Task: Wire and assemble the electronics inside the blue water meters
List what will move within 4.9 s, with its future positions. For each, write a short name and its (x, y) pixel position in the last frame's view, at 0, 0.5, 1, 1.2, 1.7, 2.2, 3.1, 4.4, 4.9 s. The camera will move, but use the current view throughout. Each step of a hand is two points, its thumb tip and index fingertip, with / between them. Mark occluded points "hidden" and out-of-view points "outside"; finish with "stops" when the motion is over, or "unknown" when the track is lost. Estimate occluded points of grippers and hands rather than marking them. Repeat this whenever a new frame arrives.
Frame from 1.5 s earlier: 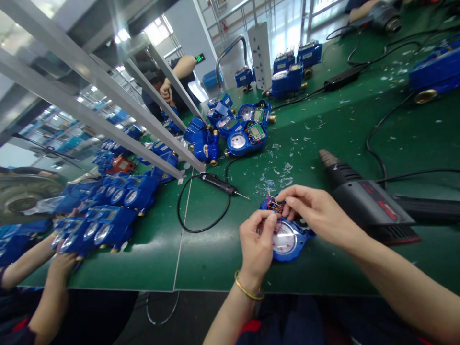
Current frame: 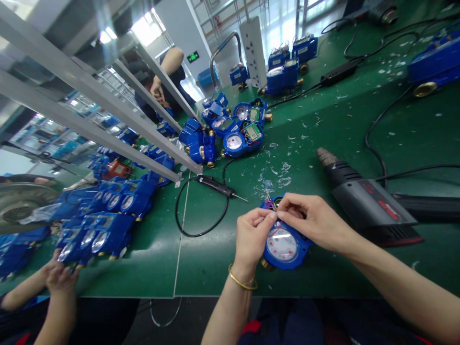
left hand: (280, 215)/(278, 218) (271, 217)/(277, 210) (280, 214)/(281, 216) (262, 203)/(263, 207) (237, 207)/(236, 206) (274, 221)/(278, 218) (278, 209)/(273, 219) (274, 224)/(274, 229) (280, 224)/(279, 223)

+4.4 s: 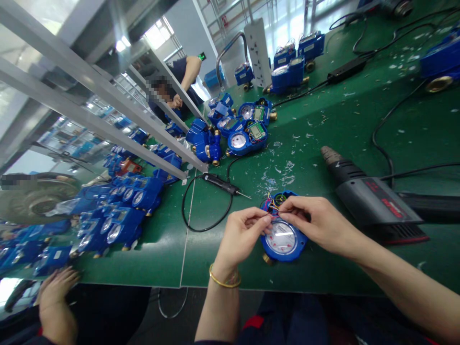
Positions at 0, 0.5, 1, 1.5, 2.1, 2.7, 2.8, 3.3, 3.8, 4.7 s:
blue electronics module cover: hidden hidden hidden hidden hidden (265, 209) (266, 210) (267, 205) (258, 197) (265, 183)
left hand: (274, 219)/(275, 223) (280, 218)/(280, 218) (284, 218)/(282, 215) (271, 214)/(271, 218) (270, 216)/(269, 219) (257, 208)/(263, 232) (261, 210)/(264, 231) (267, 203)/(267, 222) (257, 203)/(260, 210) (265, 200)/(262, 213)
right hand: (280, 216)/(281, 223) (282, 215)/(282, 220) (284, 212)/(278, 216) (288, 206)/(286, 212) (290, 206)/(288, 212) (290, 225)/(297, 232) (293, 225)/(293, 230) (312, 230)/(291, 225) (305, 223)/(296, 224) (279, 188)/(280, 182)

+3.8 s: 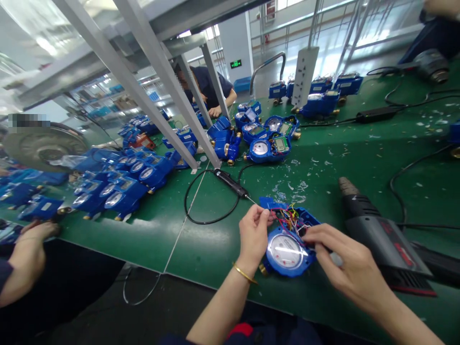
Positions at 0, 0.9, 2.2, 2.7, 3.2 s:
open blue water meter: (289, 243) (296, 244) (297, 243) (306, 232) (307, 240)
blue electronics module cover: (272, 204) (285, 192) (283, 206) hidden hidden
left hand: (270, 209)/(270, 217) (281, 209)/(272, 220) (282, 222)/(279, 209) unknown
right hand: (318, 242)/(308, 240) (302, 200)/(300, 196) (307, 210)/(303, 214) (293, 214)/(296, 210) (389, 215)/(367, 211)

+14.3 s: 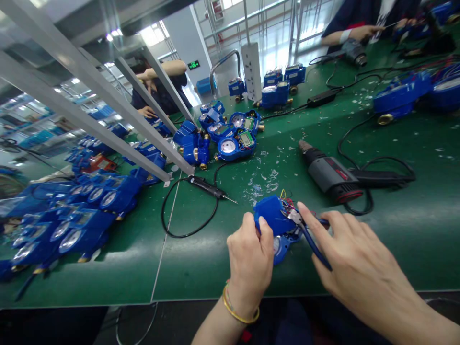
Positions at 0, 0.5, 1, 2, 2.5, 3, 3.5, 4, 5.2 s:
blue electronics module cover: (272, 216) (269, 211) (261, 205) (272, 200) (274, 193) (268, 190) (259, 192) (248, 213) (268, 212)
blue-handled cutting pliers: (308, 233) (302, 223) (295, 212) (312, 188) (309, 187) (302, 197) (348, 182) (301, 230) (315, 215)
left hand: (258, 220)/(262, 235) (258, 218)/(261, 233) (248, 212)/(252, 225) (261, 197)/(258, 204) (266, 194)/(260, 198) (257, 186)/(253, 193) (247, 186)/(241, 201) (239, 214)/(234, 229) (261, 210)/(266, 235)
right hand: (319, 243)/(301, 207) (316, 232)/(299, 204) (309, 216)/(286, 195) (335, 192)/(294, 186) (330, 189)/(293, 182) (303, 202)/(287, 181) (345, 188)/(337, 162) (294, 237)/(288, 217) (341, 233)/(301, 203)

